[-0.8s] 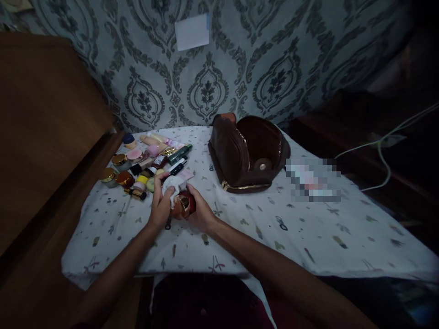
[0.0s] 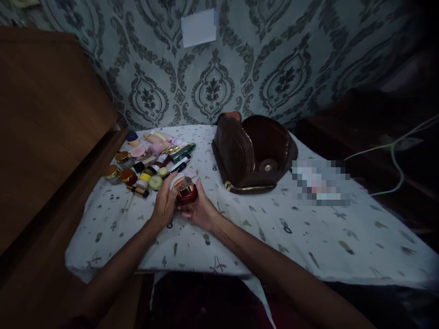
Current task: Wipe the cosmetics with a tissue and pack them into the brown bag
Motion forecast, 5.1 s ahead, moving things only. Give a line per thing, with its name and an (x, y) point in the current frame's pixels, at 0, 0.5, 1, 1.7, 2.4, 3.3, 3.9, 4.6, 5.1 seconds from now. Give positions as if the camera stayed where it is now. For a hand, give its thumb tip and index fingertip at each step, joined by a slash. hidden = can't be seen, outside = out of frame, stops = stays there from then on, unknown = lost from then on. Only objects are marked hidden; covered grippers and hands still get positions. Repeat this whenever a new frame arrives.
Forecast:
white tissue: (176, 185) (174, 185) (173, 188) (170, 196) (175, 187) (169, 192) (179, 188) (170, 192) (171, 193)
left hand: (174, 187)/(177, 172) (173, 185)/(176, 170) (175, 184)/(173, 183) (170, 178)/(174, 184) (174, 184)/(175, 181) (168, 181)/(166, 188) (178, 192)/(182, 188) (169, 182)/(170, 186) (170, 187)/(174, 188)
right hand: (196, 178)/(177, 189) (190, 178)/(186, 179) (191, 178)/(187, 180) (175, 198)/(179, 181) (190, 179)/(188, 182) (184, 185)/(181, 183) (180, 193)/(184, 177) (176, 204)/(179, 180) (177, 201)/(183, 184)

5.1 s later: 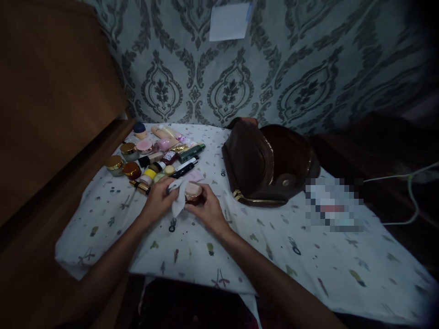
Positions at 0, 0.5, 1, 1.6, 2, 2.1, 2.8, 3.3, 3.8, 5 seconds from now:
white tissue: (178, 196) (180, 193) (158, 188) (153, 187) (157, 189) (157, 188) (156, 190) (177, 199) (179, 202) (181, 198)
pale pink cosmetic tube: (196, 175) (196, 175) (183, 183) (175, 159) (155, 135) (154, 140) (153, 144) stops
left hand: (178, 189)/(181, 190) (174, 193)/(183, 187) (156, 185)/(159, 187) (152, 179)/(154, 178) (154, 180)/(158, 180) (154, 181)/(158, 181) (154, 183)/(156, 182) (176, 196)/(185, 190) (178, 207)/(182, 208) (178, 200)/(189, 193)
right hand: (184, 204)/(192, 187) (187, 202)/(188, 192) (194, 184)/(185, 179) (182, 168)/(183, 164) (154, 136)/(158, 136) (156, 139)/(160, 138) (188, 205)/(189, 183) (186, 210)/(190, 186) (187, 209)/(194, 185) (195, 201)/(198, 188)

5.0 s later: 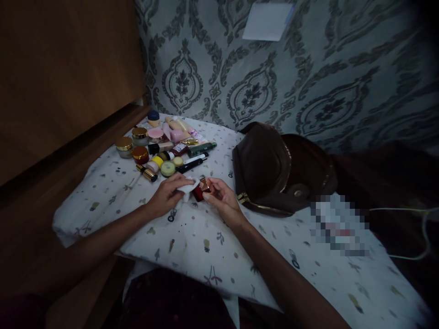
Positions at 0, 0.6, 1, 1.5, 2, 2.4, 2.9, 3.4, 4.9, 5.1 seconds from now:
white tissue: (187, 188) (186, 189) (191, 186) (192, 188) (192, 186) (190, 186) (193, 189) stops
left hand: (184, 190)/(197, 184) (185, 187)/(196, 181) (184, 191)/(199, 181) (182, 190)/(201, 182) (182, 191)/(201, 183) (181, 190)/(199, 182) (185, 193)/(203, 187) (184, 191)/(202, 183) (183, 195)/(204, 193) (184, 193)/(203, 185)

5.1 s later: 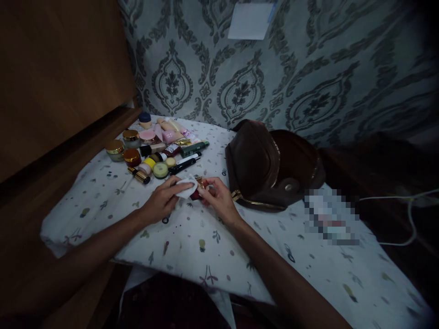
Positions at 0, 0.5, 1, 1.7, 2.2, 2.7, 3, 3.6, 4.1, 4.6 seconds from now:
red cream jar with metallic lid: (199, 188) (198, 188) (194, 188) (196, 184) (197, 183) (195, 184) (192, 185) (198, 186) (197, 183) (195, 180)
white tissue: (187, 189) (185, 184) (183, 185) (182, 181) (181, 183) (179, 184) (177, 182) (190, 185) (187, 180) (183, 179)
left hand: (177, 194)/(195, 185) (177, 192)/(193, 179) (177, 189)/(191, 179) (180, 182)/(191, 174) (179, 181)/(190, 180) (183, 179)/(186, 180) (184, 178)/(184, 175) (186, 188)/(195, 185) (183, 184)/(191, 179) (183, 182)/(189, 177)
right hand: (197, 188)/(201, 186) (198, 192)/(198, 173) (194, 191)/(197, 176) (199, 183)/(197, 170) (199, 183)/(197, 169) (198, 185)/(196, 169) (196, 187)/(194, 171) (200, 179)/(198, 173) (200, 179)/(197, 173) (197, 184)/(197, 166)

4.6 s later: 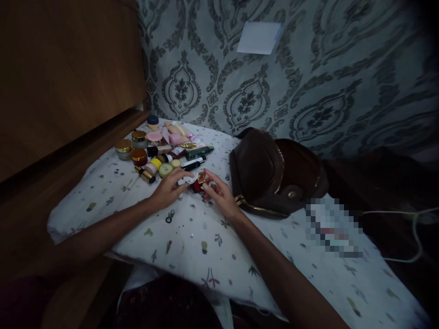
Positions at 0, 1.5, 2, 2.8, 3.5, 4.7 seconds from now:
left hand: (189, 182)/(195, 178) (190, 187)/(200, 183) (192, 185)/(198, 180) (186, 188)/(196, 184) (185, 183)/(193, 179) (189, 193)/(194, 198)
right hand: (203, 185)/(203, 168) (205, 178)/(203, 175) (205, 183)/(205, 166) (202, 175)/(200, 179) (200, 178)/(196, 168) (200, 175)/(198, 170)

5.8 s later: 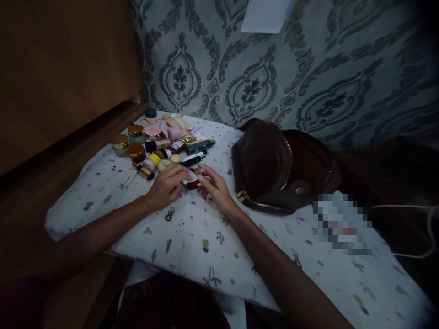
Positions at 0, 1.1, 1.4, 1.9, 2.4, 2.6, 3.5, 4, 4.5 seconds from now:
red cream jar with metallic lid: (194, 179) (196, 179) (195, 178) (199, 177) (198, 178) (198, 177) (199, 182) (204, 174) (199, 178)
left hand: (181, 181)/(193, 182) (180, 182)/(194, 181) (183, 182)/(195, 183) (184, 185)/(197, 187) (181, 181)/(195, 178) (181, 179)/(194, 176) (187, 182)/(203, 177) (186, 184)/(198, 178) (187, 181)/(190, 178)
right hand: (198, 176)/(195, 164) (199, 174)/(198, 163) (199, 174)/(198, 165) (202, 169)/(198, 168) (204, 169)/(199, 166) (201, 175)/(198, 163) (206, 169)/(198, 174) (213, 166)/(202, 172) (207, 171)/(199, 169)

